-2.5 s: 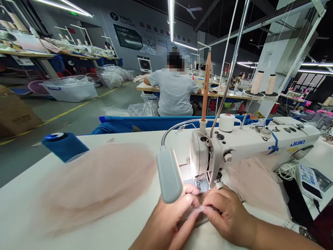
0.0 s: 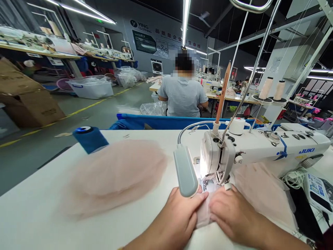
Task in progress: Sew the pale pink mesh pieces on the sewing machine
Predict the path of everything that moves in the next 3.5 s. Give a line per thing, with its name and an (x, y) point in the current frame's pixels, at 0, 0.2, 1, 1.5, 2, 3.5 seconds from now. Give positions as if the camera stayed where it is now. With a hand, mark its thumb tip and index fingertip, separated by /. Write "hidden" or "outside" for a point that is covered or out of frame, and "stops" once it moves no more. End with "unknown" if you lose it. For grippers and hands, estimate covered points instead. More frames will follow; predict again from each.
pale pink mesh piece: (204, 212) (209, 202) (211, 200) (211, 199) (209, 212) (203, 210)
left hand: (191, 208)/(208, 201) (195, 204)/(204, 203) (200, 192)/(205, 199) (204, 196)/(202, 203) (200, 215)/(203, 225) (195, 195)/(201, 199)
right hand: (210, 219)/(211, 219) (218, 193)/(217, 202) (219, 182)/(218, 196) (219, 184)/(218, 199) outside/(223, 228) (206, 207)/(210, 197)

